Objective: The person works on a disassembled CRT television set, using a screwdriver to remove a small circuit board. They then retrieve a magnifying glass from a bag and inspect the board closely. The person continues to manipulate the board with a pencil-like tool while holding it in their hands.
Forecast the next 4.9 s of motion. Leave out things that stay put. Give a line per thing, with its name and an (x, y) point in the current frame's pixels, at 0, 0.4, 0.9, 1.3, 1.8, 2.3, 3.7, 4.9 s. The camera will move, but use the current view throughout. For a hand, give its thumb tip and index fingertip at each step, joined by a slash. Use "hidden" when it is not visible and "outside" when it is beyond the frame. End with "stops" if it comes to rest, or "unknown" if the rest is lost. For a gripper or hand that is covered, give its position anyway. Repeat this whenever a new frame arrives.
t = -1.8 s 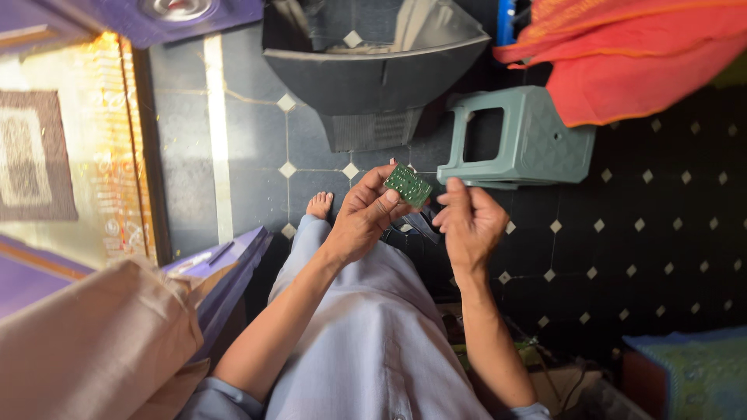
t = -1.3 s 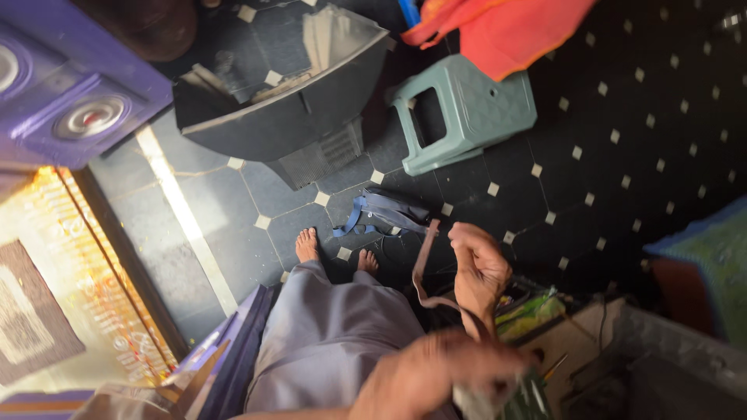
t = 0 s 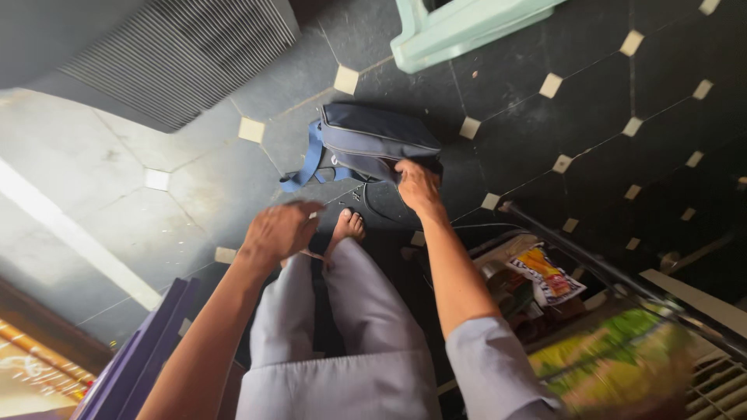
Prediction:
blue-grey zippered tool bag: (378, 142) (376, 138) (374, 134) (372, 131) (374, 132) (376, 137) (366, 126) (373, 128)
flat pale purple packet: hidden hidden (367, 121) (367, 121) hidden hidden hidden (447, 140)
left hand: (318, 219)/(322, 202) (359, 155)/(345, 121) (349, 166)/(342, 112) (348, 164)/(341, 108) (350, 165)/(343, 111) (335, 162)/(340, 120) (352, 152)/(332, 129) (346, 156)/(342, 102)
right hand: (405, 171)/(400, 165) (389, 173)/(401, 130) (379, 140)/(386, 122) (395, 134)/(388, 115) (390, 133)/(392, 130) (363, 131)/(353, 118) (377, 143)/(381, 128) (460, 178)/(481, 174)

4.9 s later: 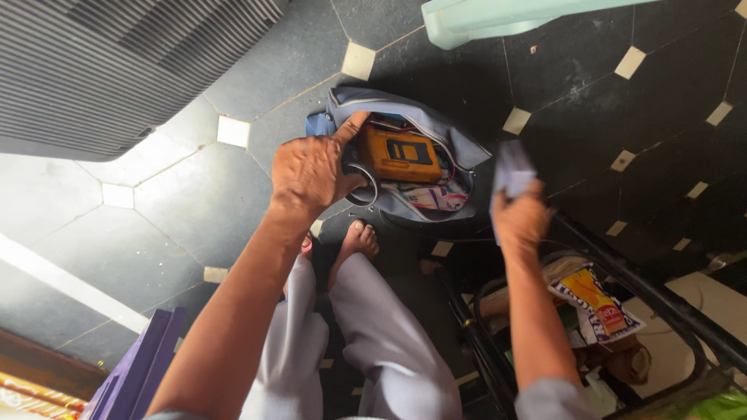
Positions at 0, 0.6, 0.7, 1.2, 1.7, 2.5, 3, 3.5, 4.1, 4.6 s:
black magnifying glass frame with handle: (356, 184) (345, 187) (348, 191) (348, 199) (350, 199) (351, 194) (338, 196) (351, 196) (351, 201) (356, 221)
orange multimeter with test leads: (402, 155) (402, 155) (402, 155) (385, 162) (629, 327) (527, 208) (501, 179) (492, 179) stops
left hand: (363, 185)/(356, 109) (356, 186)/(350, 112) (357, 189)/(352, 113) (358, 195)/(354, 123) (358, 196)/(357, 125) (359, 197)/(353, 122) (351, 189)/(351, 133) (351, 185)/(352, 116) (348, 191)/(351, 120) (352, 206)/(338, 145)
right hand: (504, 192)/(531, 187) (488, 175)/(498, 168) (483, 182)/(485, 176) (402, 178)/(385, 139) (714, 328)/(663, 292) (723, 299)/(701, 277) (525, 174)/(516, 159) (520, 187)/(514, 179) (359, 137)/(359, 128) (381, 143)/(382, 130)

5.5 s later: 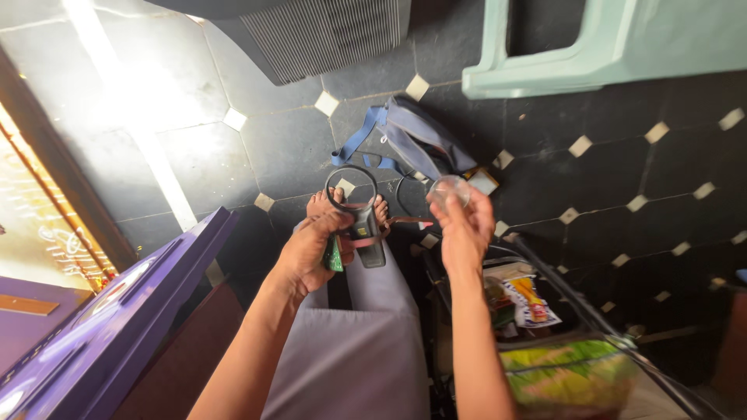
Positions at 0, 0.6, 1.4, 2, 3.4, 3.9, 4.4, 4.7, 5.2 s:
small green circuit board with ribbon cable: (335, 252) hidden hidden hidden hidden hidden outside outside outside
black magnifying glass frame with handle: (358, 210) outside outside outside outside outside outside outside outside
round clear magnifier lens: (449, 196) outside outside outside outside outside outside outside outside
left hand: (349, 213)/(358, 212) outside/(338, 401) unknown
right hand: (451, 197)/(463, 180) outside outside outside outside outside outside outside outside

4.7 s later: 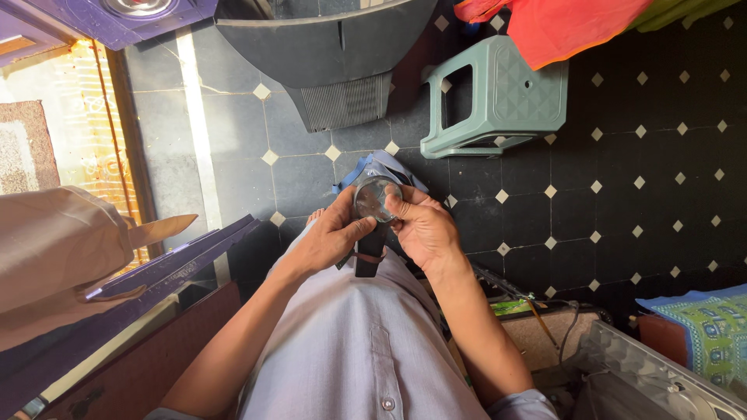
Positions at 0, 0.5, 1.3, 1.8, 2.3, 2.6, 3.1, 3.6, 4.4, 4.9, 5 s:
small green circuit board with ribbon cable: (345, 258) (342, 254) (334, 257) (328, 249) (322, 236) (323, 223) (324, 205) (240, 109) outside outside outside
black magnifying glass frame with handle: (373, 226) (367, 230) (362, 231) (356, 225) (356, 213) (372, 182) (498, 118) (291, 123) outside outside outside
round clear magnifier lens: (377, 199) (368, 202) (362, 203) (355, 199) (351, 186) (366, 155) (507, 77) (278, 95) outside stops
left hand: (374, 220)/(372, 194) (361, 195)/(363, 202) (355, 200)/(348, 203) (347, 203)/(353, 201) (342, 187)/(347, 195) (334, 167)/(343, 178) (294, 176)/(322, 175) (244, 126)/(232, 91) outside outside outside
right hand: (394, 195)/(391, 188) (375, 200)/(374, 196) (369, 210)/(369, 201) (362, 216)/(363, 195) (367, 232)/(369, 178) (376, 210)/(372, 165) (502, 140)/(488, 109) (272, 153)/(279, 120) (82, 47)/outside (77, 50)/outside (79, 49)/outside

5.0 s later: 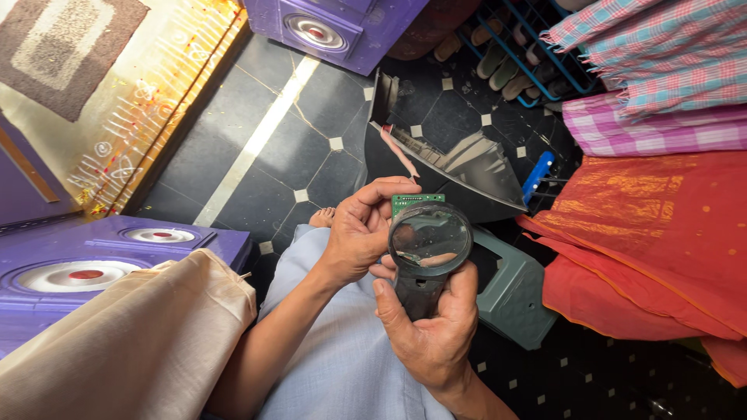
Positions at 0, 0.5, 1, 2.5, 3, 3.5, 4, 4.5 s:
small green circuit board with ribbon cable: (417, 204) (422, 213) (429, 209) (429, 218) (429, 217) (434, 215) (435, 213) (440, 218)
black magnifying glass frame with handle: (426, 265) (436, 271) (444, 268) (435, 291) (431, 289) (438, 286) (440, 284) (457, 285)
round clear magnifier lens: (430, 239) (440, 246) (449, 242) (439, 265) (434, 263) (440, 260) (442, 258) (463, 260)
left hand: (410, 228)/(414, 189) (419, 232)/(423, 198) (422, 230)/(426, 194) (423, 241)/(425, 195) (421, 239)/(424, 194) (427, 235)/(429, 192) (429, 234)/(431, 194) (433, 239)/(435, 198)
right hand: (380, 289)/(417, 251) (389, 291)/(426, 257) (397, 284)/(435, 248) (390, 311)/(427, 277) (386, 312)/(424, 276) (394, 307)/(431, 271) (396, 304)/(432, 272) (408, 300)/(444, 267)

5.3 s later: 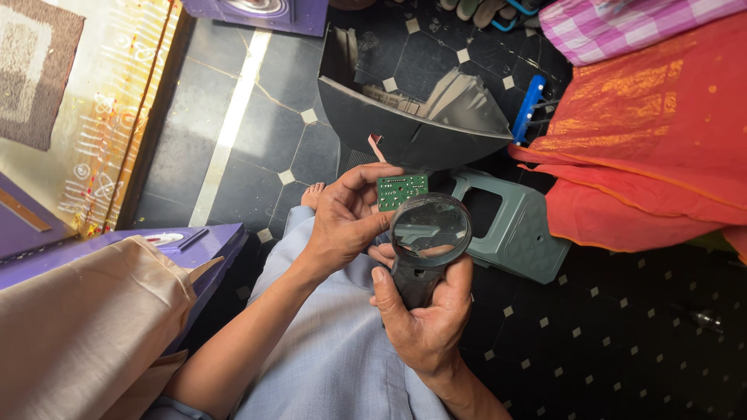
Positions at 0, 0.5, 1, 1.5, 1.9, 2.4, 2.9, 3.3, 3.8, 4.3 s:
small green circuit board with ribbon cable: (402, 191) (415, 220) (414, 240) (409, 248) (409, 249) (413, 261) (441, 295) (459, 381) outside hidden
black magnifying glass frame with handle: (424, 257) (438, 286) (427, 311) (422, 319) (422, 318) (451, 320) (549, 389) (503, 410) outside hidden
round clear magnifier lens: (431, 230) (446, 259) (434, 283) (429, 291) (428, 289) (460, 297) (576, 376) (530, 395) outside hidden
left hand: (400, 214)/(398, 172) (411, 245)/(413, 201) (408, 265)/(412, 223) (405, 272)/(409, 230) (403, 274)/(409, 232) (410, 279)/(412, 235) (426, 288)/(427, 292) (454, 353)/(448, 374) outside outside
right hand: (378, 270)/(415, 237) (392, 297)/(430, 266) (383, 323)/(419, 292) (377, 333)/(415, 300) (376, 330)/(414, 297) (411, 336)/(446, 306) (518, 380)/(545, 369) (477, 403)/(501, 395) outside outside

